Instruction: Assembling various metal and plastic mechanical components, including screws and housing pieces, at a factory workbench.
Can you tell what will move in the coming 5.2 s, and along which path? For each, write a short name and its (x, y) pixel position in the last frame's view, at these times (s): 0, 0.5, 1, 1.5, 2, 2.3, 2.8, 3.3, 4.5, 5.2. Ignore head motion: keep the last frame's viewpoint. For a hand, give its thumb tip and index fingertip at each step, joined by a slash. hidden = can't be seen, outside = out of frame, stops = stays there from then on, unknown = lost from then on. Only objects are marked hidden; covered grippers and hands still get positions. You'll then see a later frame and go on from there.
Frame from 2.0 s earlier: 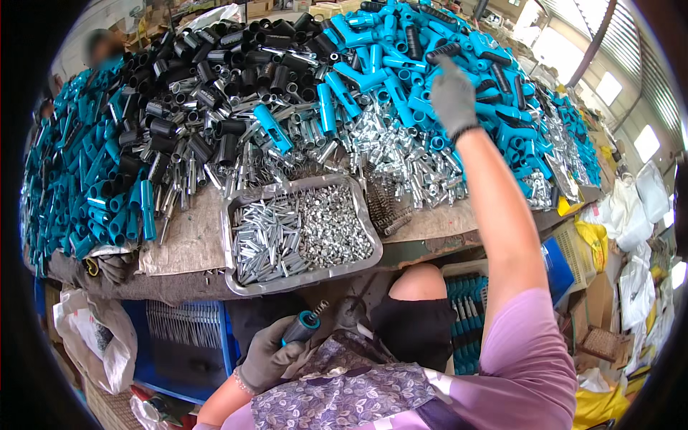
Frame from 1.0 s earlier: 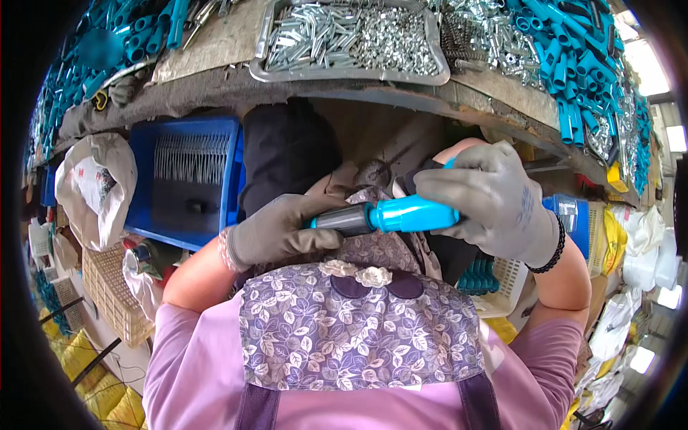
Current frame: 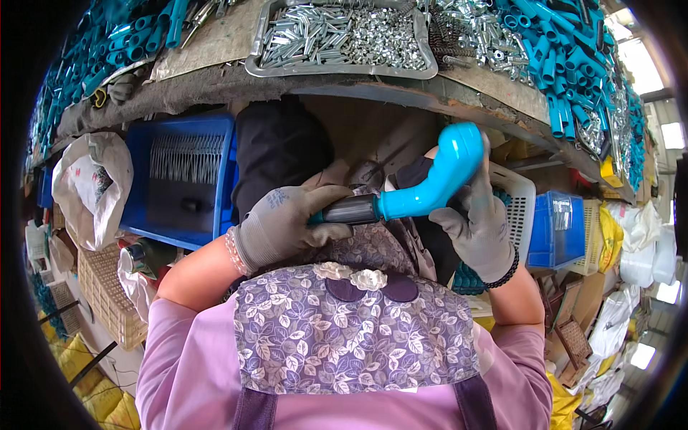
teal barrel assembly with black sleeve: (349, 211) (343, 194) (326, 175) (335, 197) (341, 186) (303, 187) (241, 166) (265, 167) (267, 183) (270, 177)
teal pistol-grip handle: (446, 175) (446, 183) (416, 149) (436, 196) (399, 158) (299, 133) (138, 136) (178, 166) (176, 190) (181, 180)
metal nozzle insert: (456, 62) (456, 62) (456, 62) (456, 62) (456, 62) (454, 69) (452, 82) (379, 182) (381, 192) (372, 188)
left hand: (340, 239)/(349, 194) (351, 226)/(352, 186) (335, 220)/(348, 193) (342, 222)/(355, 193) (352, 208)/(355, 192) (309, 206)/(320, 192) (303, 185)/(309, 185) (331, 177)/(347, 167) (338, 194)/(344, 169) (339, 188)/(343, 166)
right hand: (426, 220)/(454, 157) (493, 223)/(459, 169) (479, 185)/(448, 146) (483, 184)/(456, 151) (449, 212)/(430, 164) (442, 27)/(439, 10) (451, 89)/(450, 68) (373, 190)/(376, 160) (384, 196)/(385, 165) (375, 194)/(380, 150)

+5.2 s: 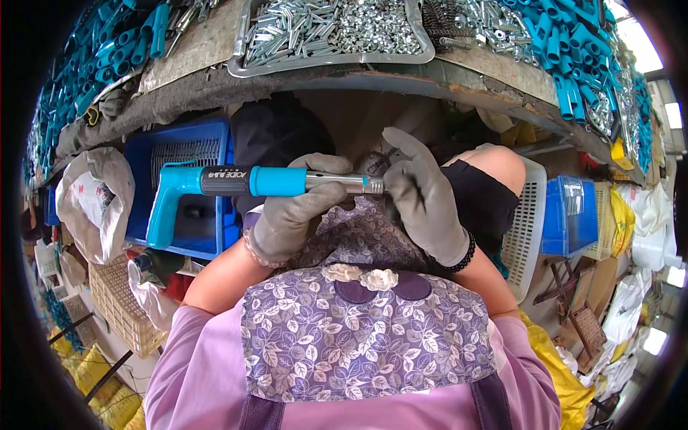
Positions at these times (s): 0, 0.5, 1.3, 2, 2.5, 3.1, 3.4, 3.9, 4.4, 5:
teal barrel assembly with black sleeve: (263, 182) (291, 169) (379, 150) hidden hidden hidden (412, 187) (518, 236) (503, 237) hidden
teal pistol-grip handle: (169, 196) (138, 174) (428, 144) hidden hidden (397, 162) (462, 245) (513, 269) (497, 267) hidden
metal nozzle insert: (374, 186) (388, 179) hidden hidden hidden hidden hidden hidden hidden hidden
left hand: (337, 189)/(341, 165) (365, 183)/(370, 165) (369, 131)/(358, 126) (396, 168)/(397, 159) (392, 170)/(391, 159) (383, 162)/(391, 148) (372, 178)/(389, 153) (406, 169)/(413, 125) (351, 145)/(356, 121) (350, 201)/(360, 170)
right hand: (376, 193)/(379, 145) (390, 191)/(382, 184) (422, 137)/(428, 143) (404, 173)/(408, 170) (390, 172)/(390, 172) (404, 169)/(410, 167) (479, 268)/(482, 244) (508, 274)/(513, 269) (503, 262)/(506, 261) (541, 167)/(548, 156)

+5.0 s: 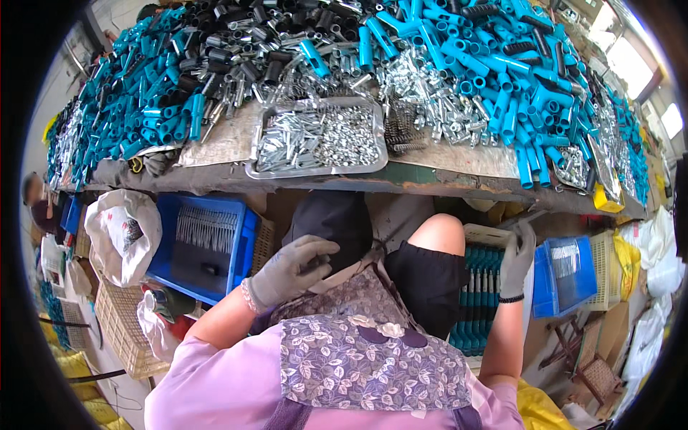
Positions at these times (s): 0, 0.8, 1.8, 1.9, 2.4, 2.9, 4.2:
steel barrel tube: hidden hidden (343, 223) (336, 240) (291, 298) (261, 268) hidden
shiny metal cylinder: hidden hidden (373, 222) (343, 236) (310, 291) (274, 252) hidden
left hand: (326, 271)/(335, 249) (304, 159)/(311, 138) (337, 234)/(351, 175) (337, 255)/(346, 196) (294, 307)/(295, 289) (262, 263)/(269, 264) (209, 239)/(210, 241)
right hand: (511, 235)/(517, 224) (400, 98)/(408, 102) (367, 226)/(372, 222) (349, 236)/(361, 233) (335, 116)/(335, 101) (324, 204)/(317, 189) (335, 253)/(335, 233)

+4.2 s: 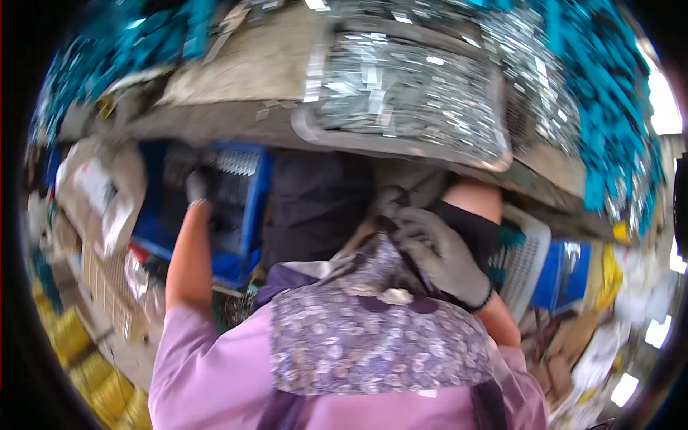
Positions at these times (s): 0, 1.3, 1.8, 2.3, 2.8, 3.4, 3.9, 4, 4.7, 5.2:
steel barrel tube: hidden (406, 236) (385, 251) (387, 253) (396, 249) (379, 240) (385, 239) (385, 239) (366, 254) (362, 262)
shiny metal cylinder: hidden (430, 229) (417, 248) (413, 253) (421, 248) (402, 231) (408, 233) (407, 233) (399, 245) hidden
steel coil spring: hidden (426, 231) (412, 248) (409, 253) (417, 249) (396, 233) (402, 235) (401, 234) (392, 246) hidden
long steel firing pin: hidden (429, 257) (468, 247) (458, 244) (442, 246) (420, 226) (431, 227) (429, 227) hidden hidden
slotted teal tube housing: hidden hidden hidden hidden hidden hidden (601, 122) (615, 128) (452, 229) (406, 254)
left hand: (222, 161)/(222, 162) (400, 260)/(412, 249) (386, 262)/(391, 235) (389, 259)/(391, 242) (395, 258)/(396, 241) (375, 246)/(373, 231) (384, 243)/(381, 229) (383, 244)/(380, 229) (378, 251)/(374, 240) (388, 242)/(387, 233)
right hand: (409, 244)/(410, 214) (423, 261)/(420, 249) (458, 248)/(464, 243) (441, 248)/(448, 242) (450, 238)/(447, 238) (608, 162)/(611, 164) (593, 137)/(605, 136) (600, 142)/(611, 137) (472, 221)/(473, 216) (417, 254)/(417, 245)

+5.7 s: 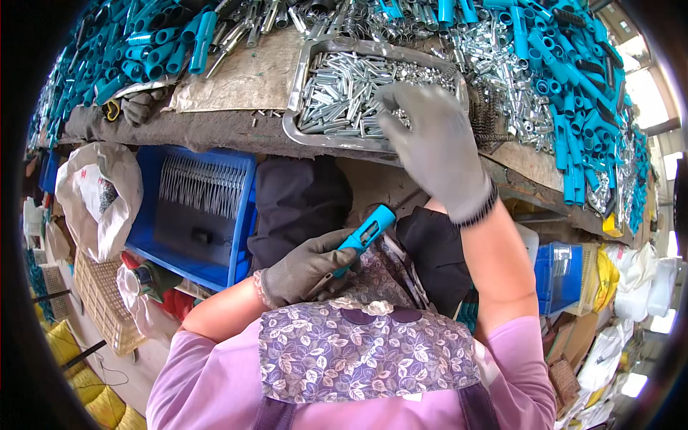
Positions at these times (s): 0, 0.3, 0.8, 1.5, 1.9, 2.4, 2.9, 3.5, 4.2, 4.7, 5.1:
steel barrel tube: (320, 285) (311, 282) (308, 284) (312, 287) (315, 287) hidden hidden (322, 276) (336, 268) (329, 276) (333, 276)
slotted teal tube housing: (362, 239) (347, 230) (347, 234) (353, 239) (354, 237) (359, 245) (359, 241) (357, 208) (371, 195) (362, 213) (371, 219)
short steel dowel pin: hidden hidden (356, 232) (363, 239) (359, 239) (362, 248) hidden hidden hidden hidden hidden
small metal cap: hidden hidden hidden hidden hidden hidden hidden hidden (405, 197) (363, 230) (360, 233)
left hand: (353, 250)/(368, 239) (342, 239)/(354, 228) (341, 248)/(348, 238) (346, 252)/(356, 239) (346, 253)/(354, 239) (350, 265)/(360, 245) (348, 261)/(359, 243) (351, 232)/(365, 200) (356, 208)/(379, 182) (350, 224)/(363, 198) (354, 243)/(369, 195)
right hand: (380, 129)/(384, 113) (373, 113)/(382, 110) (369, 233)/(372, 228) (373, 242)/(377, 235) (372, 244)/(378, 239) (368, 257)/(370, 229) (364, 255)/(364, 224) (441, 126)/(441, 119) (409, 199)/(421, 201) (368, 233)/(385, 230) (356, 244)/(372, 217)

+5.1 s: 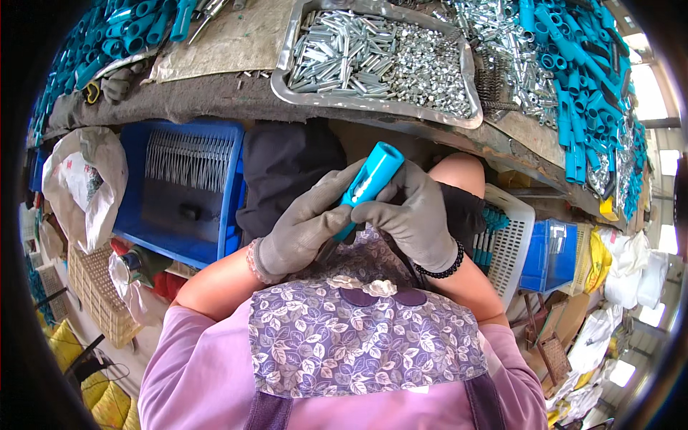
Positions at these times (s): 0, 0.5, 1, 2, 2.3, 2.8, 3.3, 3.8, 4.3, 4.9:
steel barrel tube: (327, 250) (302, 259) (304, 253) (310, 258) (301, 259) (274, 251) (220, 212) (226, 246) hidden hidden
slotted teal tube housing: (368, 187) (329, 188) (325, 171) (331, 171) (338, 188) (307, 172) (185, 150) (237, 175) (413, 218) (412, 180)
small metal cap: hidden hidden (431, 78) (347, 181) hidden hidden hidden hidden hidden hidden
black plastic sleeve: hidden hidden hidden hidden hidden hidden hidden (217, 92) (436, 207) (422, 170)
left hand: (349, 213)/(364, 161) (309, 172)/(348, 182) (292, 148)/(349, 162) (290, 148)/(359, 146) (300, 171)/(361, 189) (261, 168)/(337, 176) (167, 152)/(201, 138) (208, 190)/(253, 181) (411, 216)/(420, 209) (427, 186)/(413, 182)
right hand: (352, 214)/(369, 185) (431, 95)/(429, 78) (443, 76)/(441, 73) (345, 189)/(349, 180) (344, 214)/(346, 180) (325, 198)/(313, 187) (184, 41)/(214, 34) (239, 60)/(232, 22) (443, 228)/(461, 178) (507, 108)/(506, 97)

